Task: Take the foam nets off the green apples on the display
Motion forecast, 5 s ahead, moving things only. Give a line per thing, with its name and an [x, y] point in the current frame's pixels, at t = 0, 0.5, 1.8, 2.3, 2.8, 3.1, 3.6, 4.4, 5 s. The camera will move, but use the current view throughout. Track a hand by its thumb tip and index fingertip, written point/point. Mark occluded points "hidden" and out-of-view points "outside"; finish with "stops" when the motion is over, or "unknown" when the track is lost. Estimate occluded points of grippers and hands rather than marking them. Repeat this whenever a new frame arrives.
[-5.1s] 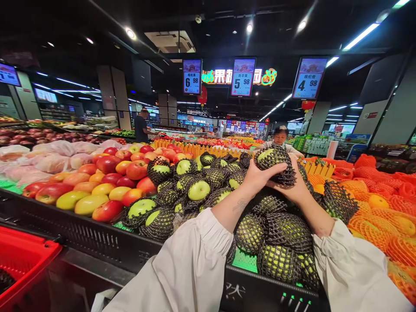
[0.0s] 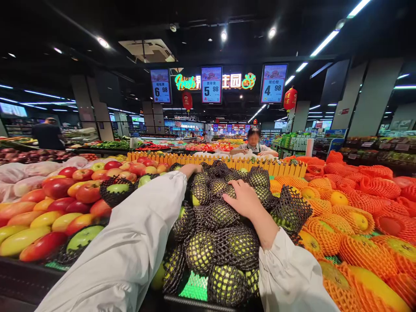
green apple: hidden hidden [222, 144] [206, 174] [204, 173] [205, 171] [208, 170] [207, 174] [186, 158]
black foam net: hidden hidden [223, 133] [208, 163] [205, 163] [208, 163] [211, 163] [217, 177] [235, 167]
right hand: [224, 195]/[228, 185] [224, 194]/[228, 184] [227, 180]/[236, 163] [222, 185]/[238, 157] [219, 195]/[220, 189] [225, 184]/[229, 181] [236, 173]/[244, 176] [222, 189]/[223, 188] [242, 171]/[241, 168]

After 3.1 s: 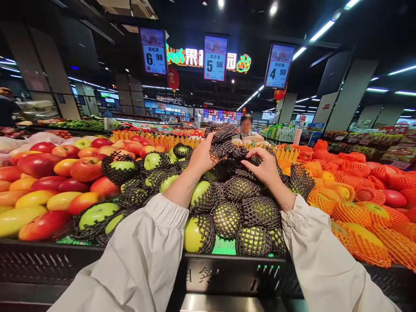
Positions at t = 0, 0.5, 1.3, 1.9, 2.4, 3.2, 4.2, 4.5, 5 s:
green apple: [220, 149] [221, 149] [222, 153] [204, 134] [228, 155] [226, 152] [228, 155] [227, 152] [230, 159]
black foam net: [224, 140] [225, 142] [233, 155] [252, 145] [246, 146] [237, 147] [248, 154] [244, 145] [247, 149]
left hand: [225, 156]/[220, 135] [208, 158]/[220, 135] [221, 164]/[232, 151] [214, 138]/[199, 119] [239, 163]/[237, 149] [237, 162]/[229, 143] [240, 164]/[235, 150] [239, 161]/[232, 146] [241, 170]/[236, 155]
right hand: [243, 161]/[246, 158] [254, 150]/[261, 154] [240, 165]/[240, 165] [260, 149]/[257, 146] [251, 157]/[255, 156] [240, 158]/[245, 159] [243, 159]/[246, 153] [249, 158]/[252, 149] [255, 151]/[258, 165]

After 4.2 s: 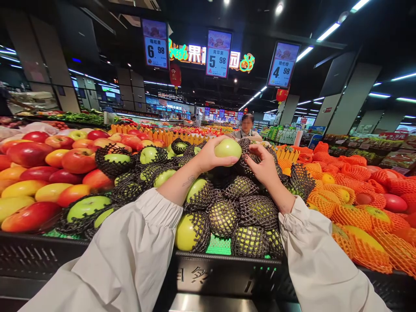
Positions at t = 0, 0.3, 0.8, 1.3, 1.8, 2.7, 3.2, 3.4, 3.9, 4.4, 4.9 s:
green apple: [228, 151] [226, 148] [229, 156] [226, 149] [229, 141] [223, 140] [241, 150] [244, 148] [244, 147] [238, 151] [219, 132]
black foam net: [248, 152] [244, 143] [247, 146] [250, 148] [247, 150] [235, 142] [245, 150] [248, 148] [248, 146] [240, 151] [222, 131]
left hand: [239, 161]/[235, 146] [238, 158]/[232, 143] [239, 168]/[236, 152] [238, 154]/[230, 146] [238, 145]/[230, 134] [230, 141]/[229, 138] [242, 155]/[240, 151] [241, 154]/[235, 144] [231, 139]/[225, 138] [241, 157]/[240, 155] [227, 140]/[213, 126]
right hand: [242, 156]/[246, 150] [248, 156]/[253, 146] [255, 148]/[258, 163] [253, 151]/[247, 154] [233, 166]/[237, 154] [241, 158]/[239, 151] [237, 166]/[244, 146] [240, 163]/[249, 143] [241, 161]/[251, 150] [239, 165]/[243, 152] [248, 150]/[256, 139]

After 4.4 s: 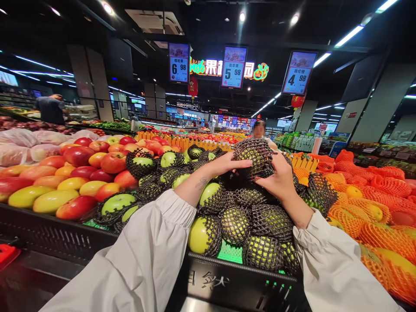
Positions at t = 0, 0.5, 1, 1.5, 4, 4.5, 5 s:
green apple: [252, 158] [233, 139] [232, 141] [220, 134] hidden hidden hidden
black foam net: [254, 159] [236, 138] [237, 141] [223, 132] hidden hidden hidden
black foam net: hidden hidden [258, 161] [275, 154] [293, 146] [291, 149] [288, 151]
left hand: [255, 164]/[254, 162] [241, 148]/[228, 134] [237, 154]/[227, 130] [229, 143]/[210, 125] unknown
right hand: [252, 172]/[257, 159] [262, 157]/[270, 147] [248, 172]/[252, 164] [278, 155]/[282, 159] [292, 154]/[293, 147] [291, 153]/[291, 149] [289, 156]/[288, 151]

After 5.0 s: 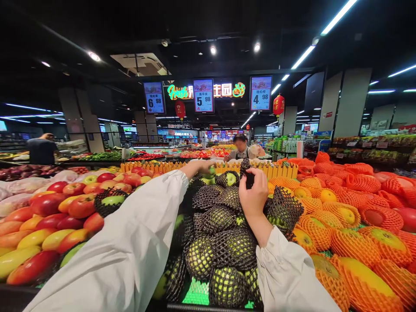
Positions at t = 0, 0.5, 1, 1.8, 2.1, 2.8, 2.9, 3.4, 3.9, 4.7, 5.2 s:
green apple: [209, 172] [187, 149] [193, 170] [202, 181] [197, 176] [207, 192] [206, 189] [205, 179] [203, 179] [209, 184] [208, 188]
black foam net: [247, 171] [236, 179] [227, 176] [232, 185] [226, 183] [223, 184] [229, 185] [220, 186] [217, 186] [215, 185] [220, 185]
left hand: [210, 175]/[216, 169] [179, 146]/[183, 142] [190, 163]/[204, 169] [202, 180]/[209, 178] [198, 173]/[204, 175] [207, 207]/[216, 189] [208, 203]/[214, 186] [215, 195]/[204, 169] [213, 193]/[204, 171] [216, 203]/[211, 173] [214, 213]/[215, 176]
right hand: [247, 176]/[246, 171] [234, 176]/[238, 175] [226, 181]/[227, 177] [236, 179]/[240, 177] [236, 186]/[226, 186] [218, 196]/[214, 176] [225, 191]/[225, 173] [211, 195]/[220, 195] [212, 192]/[213, 190] [214, 188]/[216, 186] [206, 200]/[222, 170]

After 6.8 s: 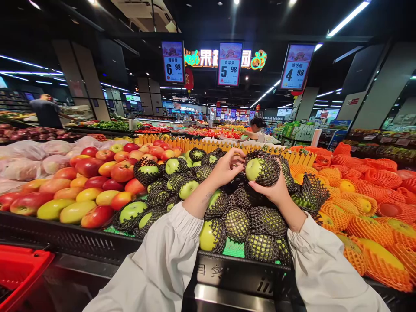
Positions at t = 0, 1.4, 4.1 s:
green apple: [259, 170] [216, 137] hidden
black foam net: [267, 170] [219, 135] hidden
left hand: [244, 168]/[245, 158] [228, 135]/[212, 130] [230, 167]/[231, 166]
right hand: [248, 182]/[263, 162] [259, 167]/[265, 156] [246, 180]/[247, 179]

